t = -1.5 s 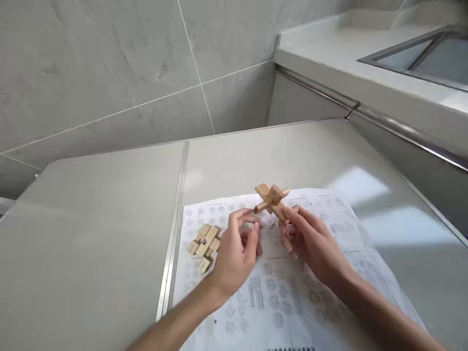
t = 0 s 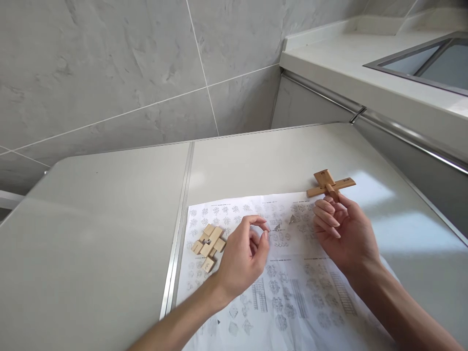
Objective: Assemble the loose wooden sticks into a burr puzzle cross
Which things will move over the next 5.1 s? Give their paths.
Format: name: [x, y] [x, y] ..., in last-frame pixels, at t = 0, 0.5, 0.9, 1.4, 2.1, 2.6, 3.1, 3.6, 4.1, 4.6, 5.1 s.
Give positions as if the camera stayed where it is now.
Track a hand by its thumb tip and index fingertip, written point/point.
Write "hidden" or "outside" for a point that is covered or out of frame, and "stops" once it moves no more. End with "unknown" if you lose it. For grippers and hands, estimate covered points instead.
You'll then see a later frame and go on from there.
light notched wooden stick: [203, 239] [203, 239] [203, 239] [203, 239] hidden hidden [237, 239] [228, 238] [229, 242] [240, 256] [244, 260]
light notched wooden stick: [214, 254] [214, 254] [214, 254] [214, 254] [211, 258] [242, 237] [257, 237] [257, 239] [248, 238] [239, 252] [242, 250]
left hand: [269, 233]/[268, 228] [271, 234]/[272, 234] [275, 238]/[276, 241] [273, 251]/[277, 245] [225, 286]/[234, 240] [263, 249]/[248, 231] [250, 265]/[246, 223] [243, 255]/[232, 220] [246, 260]/[232, 225] [258, 279]/[243, 238] [259, 289]/[247, 238]
right hand: [330, 195]/[336, 203] [297, 207]/[305, 225] [275, 228]/[304, 246] [278, 231]/[311, 247] [271, 242]/[301, 253] [269, 237]/[295, 251] [266, 240]/[289, 255] [255, 251]/[260, 250] [262, 246]/[253, 245] [255, 253]/[248, 252] [256, 243]/[247, 245]

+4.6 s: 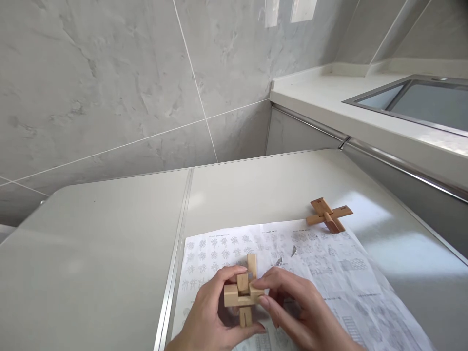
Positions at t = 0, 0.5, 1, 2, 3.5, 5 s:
light notched wooden stick: [244, 300] [249, 305] [232, 278] [242, 293] [243, 294] [246, 304]
light notched wooden stick: [252, 268] [252, 268] [252, 268] [253, 294] [254, 295] [256, 297]
light notched wooden stick: [244, 295] [246, 292] [229, 268] [238, 282] [238, 285] [241, 292]
left hand: [266, 330]/[247, 277] [267, 346]/[251, 277] [248, 297]/[230, 258] [258, 334]/[250, 274] [256, 330]/[249, 271] [264, 338]/[252, 280]
right hand: [261, 297]/[253, 296] [261, 285]/[252, 286] [261, 292]/[251, 258] [264, 298]/[248, 290] [263, 311]/[251, 289] [269, 308]/[255, 296]

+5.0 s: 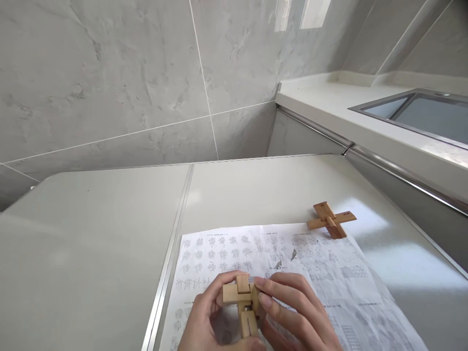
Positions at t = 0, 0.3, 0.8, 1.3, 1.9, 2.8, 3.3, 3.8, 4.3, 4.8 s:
light notched wooden stick: [246, 306] [243, 299] [236, 292] [242, 295] [246, 307] [247, 314] [244, 307] [235, 295] [222, 288] [226, 295]
light notched wooden stick: [256, 299] [256, 296] [248, 280] [256, 282] [258, 301] [261, 309] [257, 307] [244, 306] [232, 296] [234, 298]
light notched wooden stick: [238, 293] [235, 289] [228, 285] [236, 289] [239, 295] [241, 302] [241, 293] [230, 283] [220, 275] [222, 281]
left hand: [265, 345]/[251, 281] [259, 334]/[248, 275] [258, 317]/[235, 269] [253, 312]/[242, 273] [264, 331]/[244, 275] [262, 324]/[250, 288] [256, 334]/[248, 281] [247, 326]/[238, 269] [213, 270]/[228, 258] [223, 275]/[231, 262]
right hand: [268, 312]/[255, 299] [269, 310]/[250, 287] [273, 289]/[251, 265] [270, 276]/[260, 277] [268, 310]/[247, 272] [268, 318]/[253, 282] [259, 308]/[242, 280] [250, 308]/[236, 278] [233, 303]/[226, 271] [239, 303]/[229, 278]

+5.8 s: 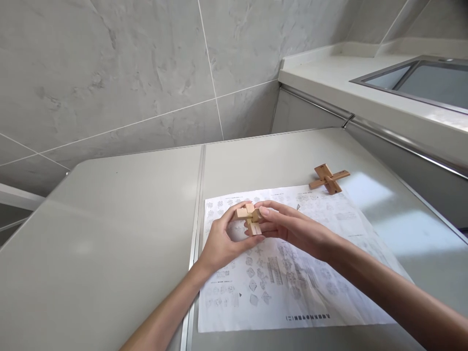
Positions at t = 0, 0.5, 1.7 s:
light notched wooden stick: [253, 219] [253, 223] [293, 171]
light notched wooden stick: [257, 215] [258, 220] [293, 179]
light notched wooden stick: [247, 213] [248, 217] [295, 175]
left hand: [265, 238]/[252, 203] [264, 242]/[253, 206] [236, 206]/[241, 204]
right hand: [261, 209]/[250, 211] [262, 210]/[251, 209] [295, 179]/[293, 193]

